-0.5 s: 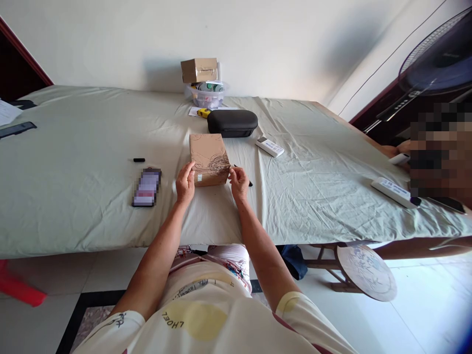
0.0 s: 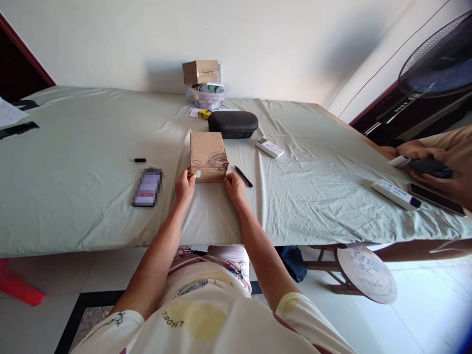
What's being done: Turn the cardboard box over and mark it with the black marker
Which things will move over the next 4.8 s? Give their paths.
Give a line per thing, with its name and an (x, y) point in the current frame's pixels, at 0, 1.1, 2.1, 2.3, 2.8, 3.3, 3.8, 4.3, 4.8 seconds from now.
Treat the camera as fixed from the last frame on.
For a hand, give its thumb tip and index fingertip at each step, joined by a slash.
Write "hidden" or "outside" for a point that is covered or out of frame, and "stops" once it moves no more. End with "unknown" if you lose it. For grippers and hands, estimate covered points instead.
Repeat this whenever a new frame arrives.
left hand: (193, 175)/(192, 170) (198, 175)/(187, 172) (192, 173)/(179, 163) (202, 175)/(192, 161) (198, 174)/(197, 167) (195, 173)/(196, 169) (189, 171)/(192, 168) (181, 168)/(184, 165) (185, 168)/(179, 160)
right hand: (225, 179)/(224, 179) (219, 177)/(220, 181) (207, 189)/(208, 188) (207, 190)/(203, 189) (206, 186)/(200, 172) (222, 178)/(223, 162) (232, 174)/(235, 160) (230, 174)/(232, 162) (234, 170)/(232, 167)

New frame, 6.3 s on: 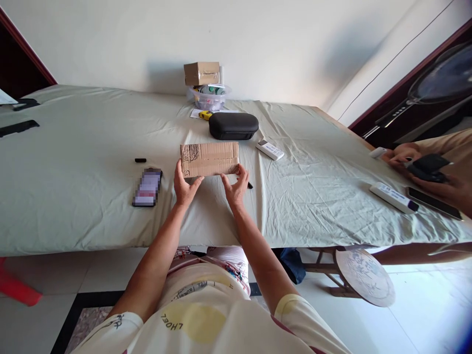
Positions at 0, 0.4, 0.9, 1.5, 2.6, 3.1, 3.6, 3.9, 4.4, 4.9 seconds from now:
left hand: (203, 176)/(178, 159) (206, 176)/(178, 162) (183, 170)/(179, 164) (180, 169)/(181, 169) (191, 175)/(183, 167) (203, 179)/(178, 164) (195, 178)/(174, 164) (190, 180)/(182, 164) (185, 181)/(186, 171) (184, 180)/(186, 174)
right hand: (221, 174)/(236, 162) (216, 174)/(235, 164) (239, 171)/(238, 169) (237, 169)/(234, 171) (234, 178)/(233, 177) (217, 178)/(230, 169) (227, 177)/(228, 171) (234, 178)/(232, 172) (236, 180)/(233, 175) (232, 179)/(233, 177)

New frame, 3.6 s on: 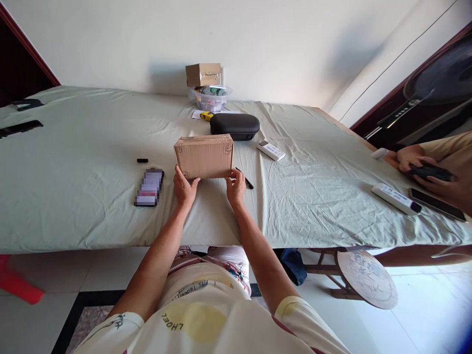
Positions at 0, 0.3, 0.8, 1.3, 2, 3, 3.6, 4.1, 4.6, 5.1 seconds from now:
brown cardboard box with marker drawings: (204, 157) (211, 157) (213, 159) stops
black marker: (248, 182) (248, 182) (248, 182) (248, 182) (248, 182) (247, 172) (224, 170) (200, 182) (200, 185) (209, 179)
left hand: (196, 178)/(176, 165) (191, 180)/(183, 164) (186, 181)/(187, 172) (185, 180)/(187, 174) (185, 181)/(187, 176) (192, 178)/(191, 177) stops
right hand: (228, 178)/(229, 171) (235, 178)/(233, 172) (237, 181)/(234, 175) (233, 179)/(234, 177) (232, 182)/(232, 180) (247, 180)/(244, 174) (217, 183)/(225, 167) (200, 192)/(196, 184) (198, 191)/(195, 185) (209, 186)/(204, 180)

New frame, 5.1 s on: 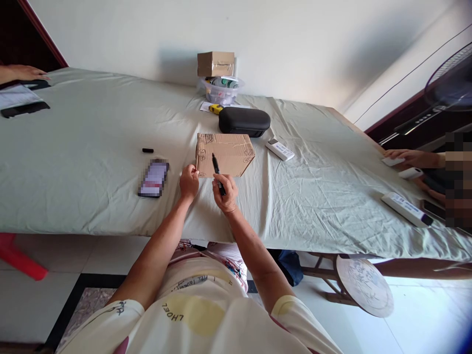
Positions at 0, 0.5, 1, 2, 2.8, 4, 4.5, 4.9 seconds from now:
black marker: (218, 174) (265, 163) (256, 167) (259, 176) stops
smartphone with lit screen: (153, 178) (153, 178) (156, 172) (165, 173) (200, 168) (154, 181) stops
left hand: (195, 172)/(196, 172) (190, 172)/(191, 167) (153, 174)/(147, 168) (172, 186)/(154, 181) (210, 183)/(185, 172) (186, 196)/(188, 189) (193, 184)/(192, 177) (197, 155)/(196, 147)
right hand: (215, 182)/(211, 175) (254, 170)/(255, 166) (246, 176)/(246, 172) (256, 169)/(258, 161) (205, 194)/(201, 187) (211, 203)/(206, 197) (250, 194)/(248, 196) (251, 159)/(245, 154)

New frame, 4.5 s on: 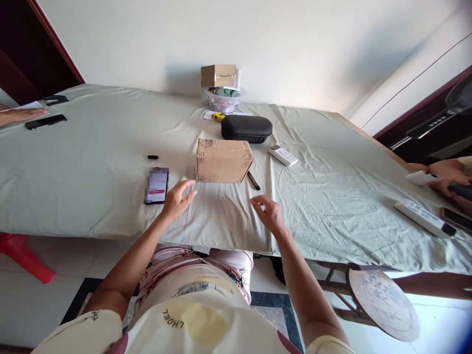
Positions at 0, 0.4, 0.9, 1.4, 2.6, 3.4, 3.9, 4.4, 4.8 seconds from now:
left hand: (194, 190)/(194, 183) (199, 161)/(198, 154) (202, 170)/(199, 165) (205, 172)/(192, 162) (194, 168)/(194, 166) (193, 177)/(194, 171) (196, 175)/(193, 168) (206, 178)/(192, 164) (211, 179)/(195, 165)
right hand: (252, 199)/(249, 201) (252, 165)/(246, 160) (241, 181)/(239, 177) (242, 176)/(247, 167) (250, 174)/(248, 173) (241, 184)/(238, 181) (242, 182)/(240, 180) (236, 181)/(241, 176) (228, 180)/(242, 173)

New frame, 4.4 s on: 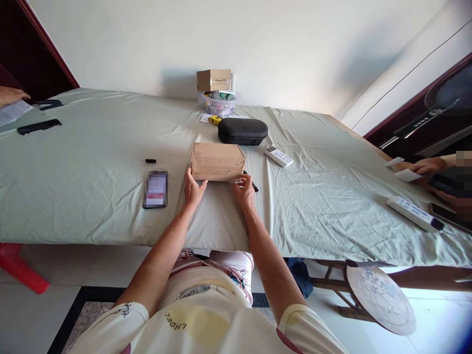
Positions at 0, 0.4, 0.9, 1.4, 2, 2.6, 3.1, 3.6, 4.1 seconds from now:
left hand: (205, 180)/(190, 167) (209, 182)/(193, 168) (208, 181)/(192, 167) (210, 181)/(193, 169) (213, 182)/(199, 168) (216, 180)/(194, 165) (195, 171)/(185, 164) (200, 174)/(187, 165) (206, 175)/(185, 165)
right hand: (234, 183)/(239, 177) (226, 182)/(240, 175) (223, 183)/(240, 174) (226, 182)/(240, 174) (227, 183)/(242, 175) (223, 180)/(248, 172) (240, 179)/(243, 175) (225, 176)/(246, 169) (230, 175)/(245, 169)

